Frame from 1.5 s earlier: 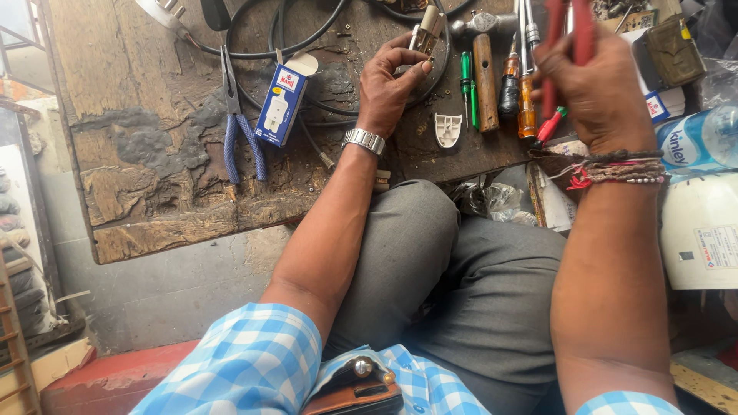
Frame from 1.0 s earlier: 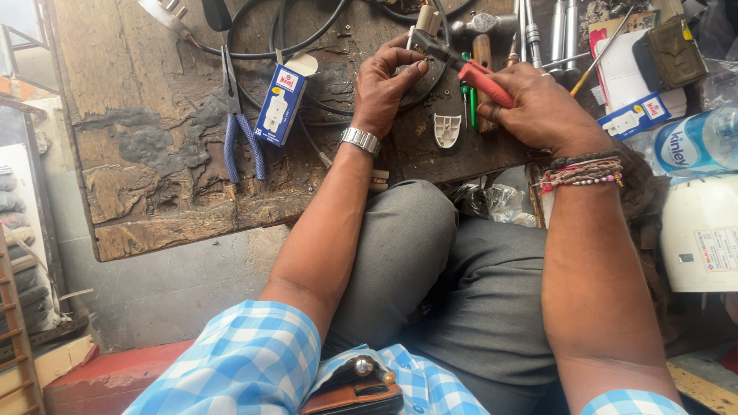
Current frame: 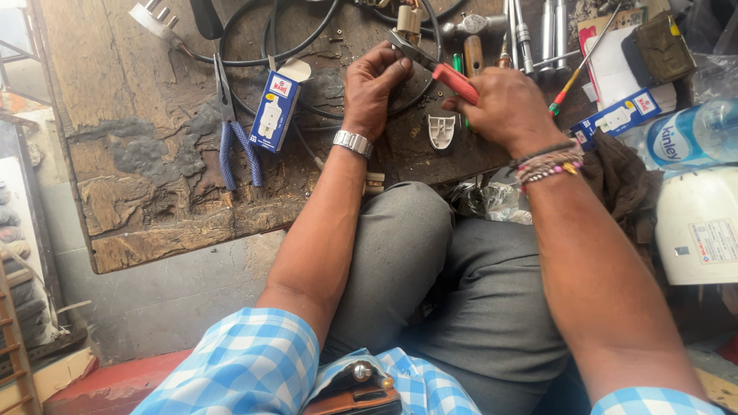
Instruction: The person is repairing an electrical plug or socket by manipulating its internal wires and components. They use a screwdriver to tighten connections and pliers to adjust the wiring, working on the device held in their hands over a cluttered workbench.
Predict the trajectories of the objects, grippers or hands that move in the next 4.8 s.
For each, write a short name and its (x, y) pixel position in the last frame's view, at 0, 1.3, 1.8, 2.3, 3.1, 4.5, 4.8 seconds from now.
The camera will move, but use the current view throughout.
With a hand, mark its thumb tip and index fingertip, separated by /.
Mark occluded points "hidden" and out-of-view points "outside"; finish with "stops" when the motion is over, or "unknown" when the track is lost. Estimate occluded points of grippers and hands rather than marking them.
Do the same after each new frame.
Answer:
red-handled pliers: (439, 71) (439, 73) (442, 71) (444, 69) (454, 70) (530, 62) (530, 62)
left hand: (408, 62)/(409, 62) (411, 67)/(412, 63) (412, 64)/(413, 62) (409, 61)/(411, 59) (413, 66)/(414, 61) (420, 68)/(419, 62) (407, 61)/(401, 37)
right hand: (444, 108)/(472, 104) (449, 113)/(461, 101) (444, 104)/(474, 88) (441, 96)/(476, 93) (453, 105)/(459, 107) (424, 63)/(429, 55) (423, 60)/(426, 55)

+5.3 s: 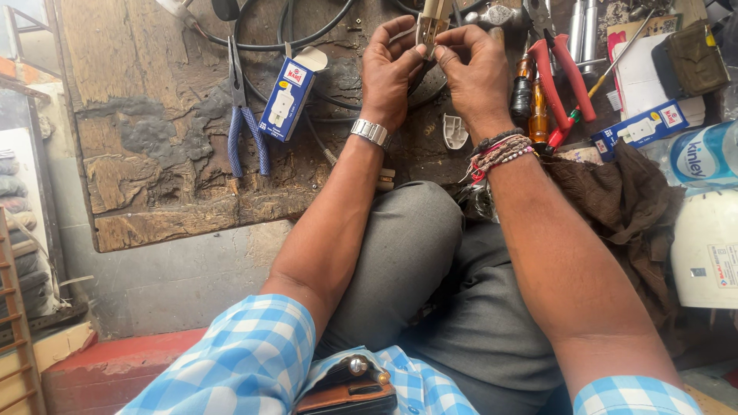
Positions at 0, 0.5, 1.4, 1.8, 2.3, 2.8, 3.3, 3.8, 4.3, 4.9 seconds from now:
opened white electrical connector: (431, 25) (428, 22) (455, 49) (470, 52) (469, 58) (468, 66) (469, 64) (468, 61) (465, 67) (470, 68)
left hand: (423, 45)/(411, 18) (419, 44)/(408, 11) (439, 67)/(436, 43) (456, 81)/(454, 75) (453, 74)/(449, 72) (448, 76)/(444, 76) (449, 75)/(443, 75) (448, 74)/(441, 76) (454, 72)/(447, 62) (448, 83)/(445, 74)
right hand: (436, 49)/(440, 44) (429, 47)/(429, 47) (473, 34)/(480, 10) (485, 40)/(493, 21) (481, 45)/(488, 29) (463, 57)/(473, 42) (461, 61)/(473, 40) (459, 63)/(475, 42) (450, 70)/(467, 48) (458, 70)/(471, 50)

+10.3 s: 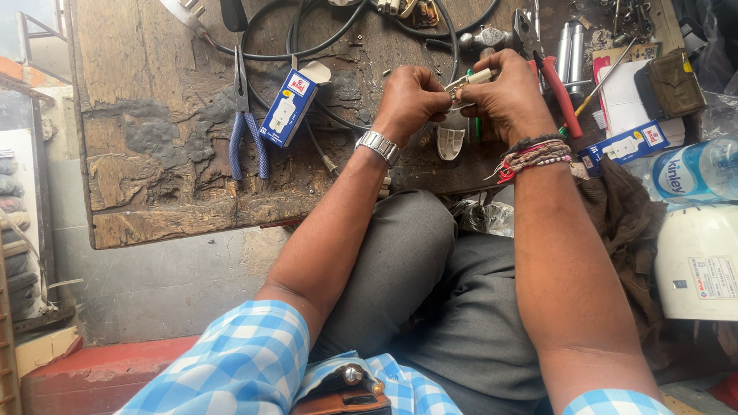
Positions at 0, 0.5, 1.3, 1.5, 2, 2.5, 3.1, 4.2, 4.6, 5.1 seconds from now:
opened white electrical connector: (466, 85) (464, 85) (462, 86) (462, 85) (442, 74) (438, 69) (437, 70) (433, 72) (432, 73) (438, 69)
green-handled screwdriver: hidden hidden hidden hidden (468, 97) (472, 88) (477, 76) (456, 49) (452, 53) (494, 31)
left hand: (448, 98)/(442, 97) (446, 92)/(442, 77) (452, 95)/(448, 76) (452, 93)/(447, 77) (428, 80)/(424, 65) (423, 80)/(416, 61) (422, 80)/(415, 61) (423, 78)/(423, 65) stops
right hand: (459, 93)/(477, 64) (456, 93)/(474, 65) (453, 94)/(470, 67) (452, 94)/(468, 66) (490, 89)/(498, 76) (465, 86)/(476, 75) (474, 87)/(496, 72) (451, 56)/(457, 3) (450, 58)/(446, 11) (483, 31)/(483, 14)

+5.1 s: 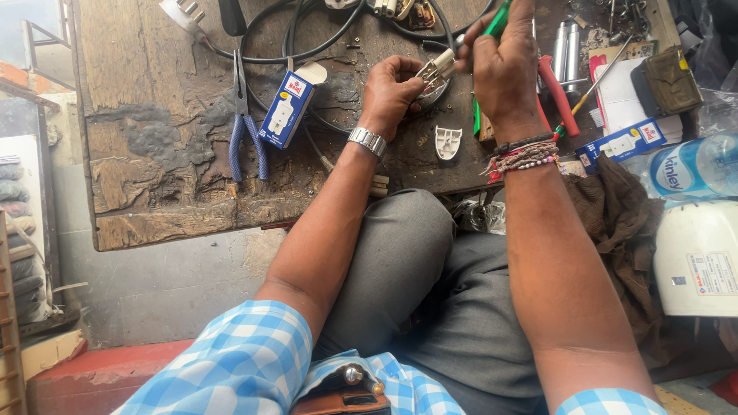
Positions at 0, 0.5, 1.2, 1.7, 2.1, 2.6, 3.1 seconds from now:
opened white electrical connector: (436, 71) (438, 70) (436, 84) (429, 91) (432, 85) (439, 77) (440, 75)
green-handled screwdriver: (489, 32) (492, 65) (447, 82) (433, 83) (438, 83) (456, 74) (468, 68)
right hand: (479, 33)/(478, 16) (466, 71)/(478, 60) (438, 94)/(447, 82) (431, 92)/(443, 85) (435, 92)/(444, 86) (437, 85)/(449, 79) (436, 88)/(459, 77)

